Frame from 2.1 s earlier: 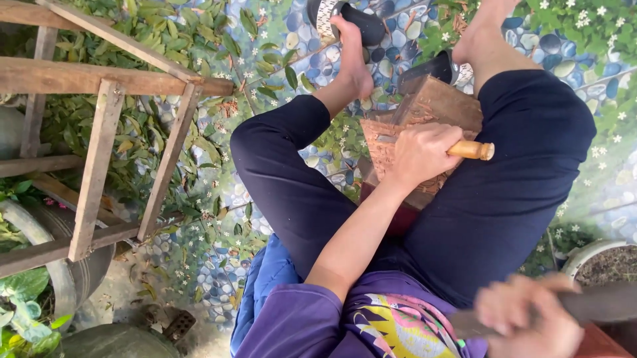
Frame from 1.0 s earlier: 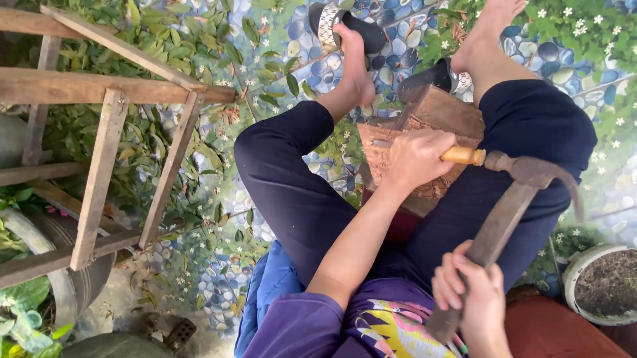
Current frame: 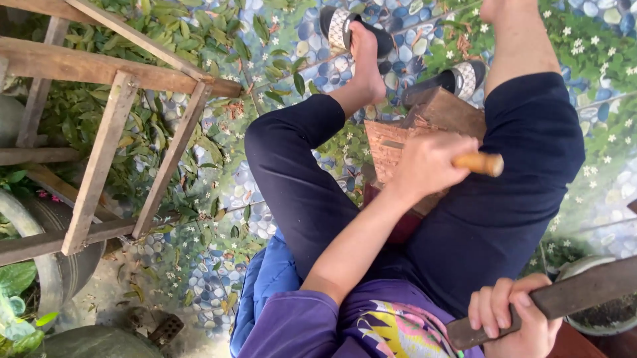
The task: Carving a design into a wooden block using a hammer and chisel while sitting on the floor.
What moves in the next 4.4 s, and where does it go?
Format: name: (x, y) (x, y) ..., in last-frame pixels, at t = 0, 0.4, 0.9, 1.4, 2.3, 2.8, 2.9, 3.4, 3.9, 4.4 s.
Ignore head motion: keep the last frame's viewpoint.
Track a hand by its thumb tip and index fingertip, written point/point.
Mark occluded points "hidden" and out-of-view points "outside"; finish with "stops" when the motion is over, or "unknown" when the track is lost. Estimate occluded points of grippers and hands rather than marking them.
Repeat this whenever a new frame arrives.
wooden-handled chisel: (466, 160) (368, 128) (399, 133) (487, 191) (476, 183) (469, 182) (465, 181) (465, 181) (466, 175) (460, 171)
claw hammer: (575, 293) (570, 275) (586, 302) (597, 289) (573, 292) (511, 279) (514, 265) (543, 285) (503, 258) (586, 322)
carved reddish wooden plank: (410, 164) (423, 165) (430, 173) (412, 174) stops
left hand: (463, 152)/(462, 157) (386, 142)/(366, 134) (407, 141)/(396, 141) (509, 180)/(475, 188) (473, 167)/(472, 179) (463, 167)/(466, 180) (461, 167)/(463, 178) (462, 165)/(462, 177) (461, 163)/(463, 175) (459, 159)/(459, 171)
right hand: (515, 300)/(513, 309) (511, 287)/(509, 300) (530, 301)/(530, 313) (553, 284)/(550, 300) (516, 311)/(514, 312) (464, 296)/(470, 306) (468, 298)/(473, 305) (472, 295)/(478, 306) (466, 295)/(482, 296) (516, 326)/(516, 323)

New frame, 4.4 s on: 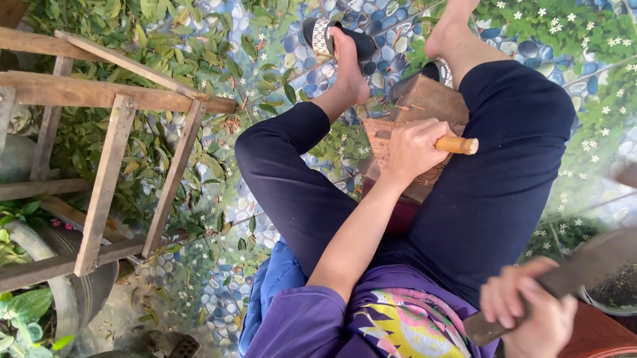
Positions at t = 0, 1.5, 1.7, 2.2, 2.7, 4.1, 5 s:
wooden-handled chisel: (446, 143) (465, 137) (474, 143) (452, 136) (456, 143) (445, 137) (439, 133)
claw hammer: (582, 268) (554, 183) (552, 183) (550, 191) (521, 211) (523, 205) (567, 258)
left hand: (443, 132)/(445, 143) (470, 136)/(473, 128) (477, 142)/(470, 138) (465, 125)/(445, 137) (455, 139)/(448, 142) (451, 133)/(442, 137) (445, 135)/(430, 139)
right hand: (514, 284)/(514, 280) (526, 190)/(524, 199) (524, 189)/(523, 199) (522, 199)/(520, 210) (477, 244)/(478, 253) (476, 240)/(481, 251) (521, 259)/(524, 253)

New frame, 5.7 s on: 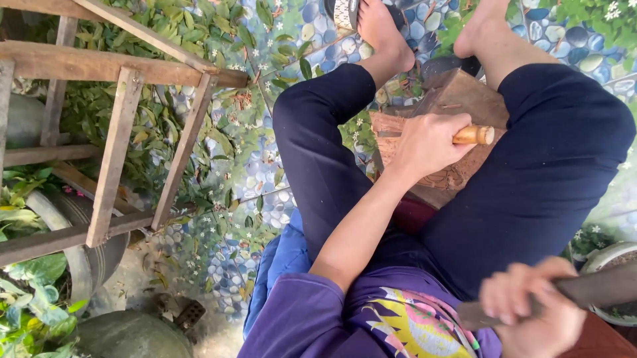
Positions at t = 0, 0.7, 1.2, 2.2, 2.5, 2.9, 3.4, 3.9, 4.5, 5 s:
wooden-handled chisel: (463, 134) (474, 140) (486, 142) (479, 140) (475, 139) (471, 142) (465, 139) (461, 137) (406, 122) (344, 91)
claw hammer: (592, 289) (624, 308) (545, 354) (558, 227) (594, 255) (557, 231) (503, 216) (593, 274) (574, 208) (627, 214)
left hand: (472, 134)/(454, 139) (476, 137)/(464, 142) (490, 138)/(476, 145) (486, 139)/(466, 142) (477, 137)/(462, 142) (468, 135)/(457, 142) (464, 137)/(454, 141) (456, 133)/(449, 137) (421, 119)/(418, 118) (369, 86)/(354, 86)
right hand: (522, 274)/(526, 288) (593, 301)/(589, 314) (627, 333)/(626, 341) (498, 253)/(500, 262) (530, 278)/(531, 280) (484, 256)/(487, 266) (460, 254)/(467, 262) (511, 272)/(517, 281) (518, 235)/(519, 241) (584, 218)/(584, 228)

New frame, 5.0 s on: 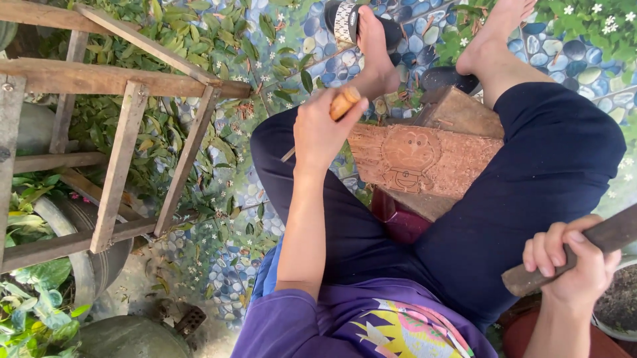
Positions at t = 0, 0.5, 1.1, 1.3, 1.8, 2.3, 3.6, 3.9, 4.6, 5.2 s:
wooden-handled chisel: (336, 108) (343, 117) (465, 202) (470, 194) (454, 176) (442, 167) (463, 173) (465, 167) (467, 163) (469, 163)
claw hammer: (609, 234) (607, 242) (599, 253) (597, 255) (561, 259) (546, 343) (513, 257) (528, 257) (558, 297) (518, 258)
carved reddish wooden plank: (423, 159) (420, 162) (420, 178) stops
left hand: (361, 104)/(347, 104) (368, 128)/(343, 129) (492, 188)/(455, 198) (489, 176)/(465, 191) (477, 162)/(449, 180) (458, 158)/(441, 176) (475, 171)/(455, 177) (478, 169)/(457, 174) (474, 166)/(459, 170) (473, 165)/(458, 166)
right hand: (568, 236)/(568, 246) (575, 244)/(569, 255) (559, 252)/(558, 266) (559, 250)/(560, 271) (563, 239)/(559, 254) (524, 331)/(521, 339) (466, 285)/(468, 291) (482, 291)/(483, 289) (508, 307)/(506, 313) (478, 294)/(477, 288)

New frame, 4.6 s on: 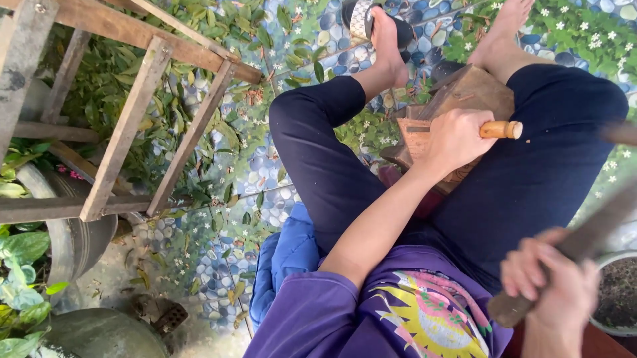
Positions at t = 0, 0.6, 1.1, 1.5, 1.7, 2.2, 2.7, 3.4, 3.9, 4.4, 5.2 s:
wooden-handled chisel: (490, 129) (491, 131) (488, 132) (489, 127) (488, 128) (486, 128) (484, 129) (478, 129) (473, 128) (472, 129) (468, 125)
claw hammer: (594, 233) (551, 202) (562, 213) (574, 246) (556, 210) (525, 189) (607, 264) (587, 248) (581, 215) (518, 190) (599, 234)
left hand: (497, 132)/(481, 137) (494, 133)/(480, 135) (491, 130)/(478, 135) (490, 129)/(478, 132) (485, 129)/(476, 134) (484, 130)/(474, 133) (480, 130)/(470, 134) (471, 127)/(464, 134) (468, 127)/(462, 133) (467, 127)/(460, 133) (461, 124)/(456, 130)
right hand: (541, 251)/(541, 255) (509, 242)/(509, 236) (503, 232)/(509, 240) (519, 244)/(529, 264) (496, 229)/(501, 236) (481, 229)/(495, 238) (561, 249)/(569, 262) (528, 243)/(534, 256) (522, 237)/(528, 240) (482, 223)/(489, 229) (549, 236)/(551, 246)

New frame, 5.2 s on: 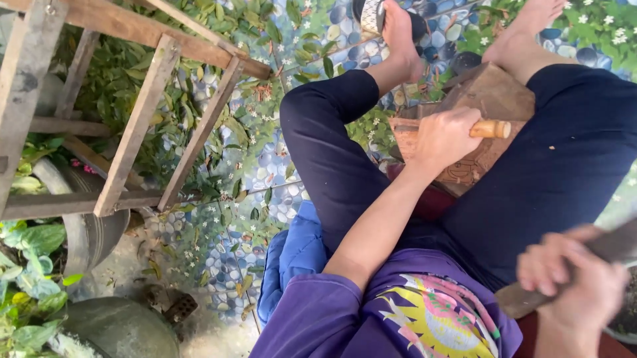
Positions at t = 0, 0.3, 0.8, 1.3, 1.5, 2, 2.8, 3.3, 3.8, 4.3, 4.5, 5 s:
wooden-handled chisel: (479, 128) (477, 127) (477, 128) (470, 127) (470, 127) (471, 123) (464, 123) (456, 116) (443, 107) (373, 110) (372, 111) (379, 112)
claw hammer: (612, 247) (533, 192) (558, 213) (589, 229) (508, 196) (586, 243) (512, 186) (541, 193) (554, 174) (630, 188) (636, 192) outside
left hand: (472, 127)/(466, 133) (472, 126)/(465, 132) (468, 126)/(463, 133) (463, 125)/(460, 131) (464, 125)/(460, 130) (463, 122)/(461, 126) (455, 119)/(449, 126) (449, 115)/(442, 122) (451, 86)/(438, 110) (387, 125)/(366, 120) (391, 127)/(365, 119) (400, 123)/(377, 118)
right hand: (559, 247)/(560, 256) (484, 222)/(489, 228) (505, 234)/(520, 247) (520, 242)/(527, 246) (468, 229)/(476, 235) (515, 243)/(525, 253) (470, 214)/(478, 219) (489, 223)/(498, 235) (506, 207)/(511, 210) (598, 189)/(597, 202) (615, 187)/(603, 203) (620, 187)/(602, 204)

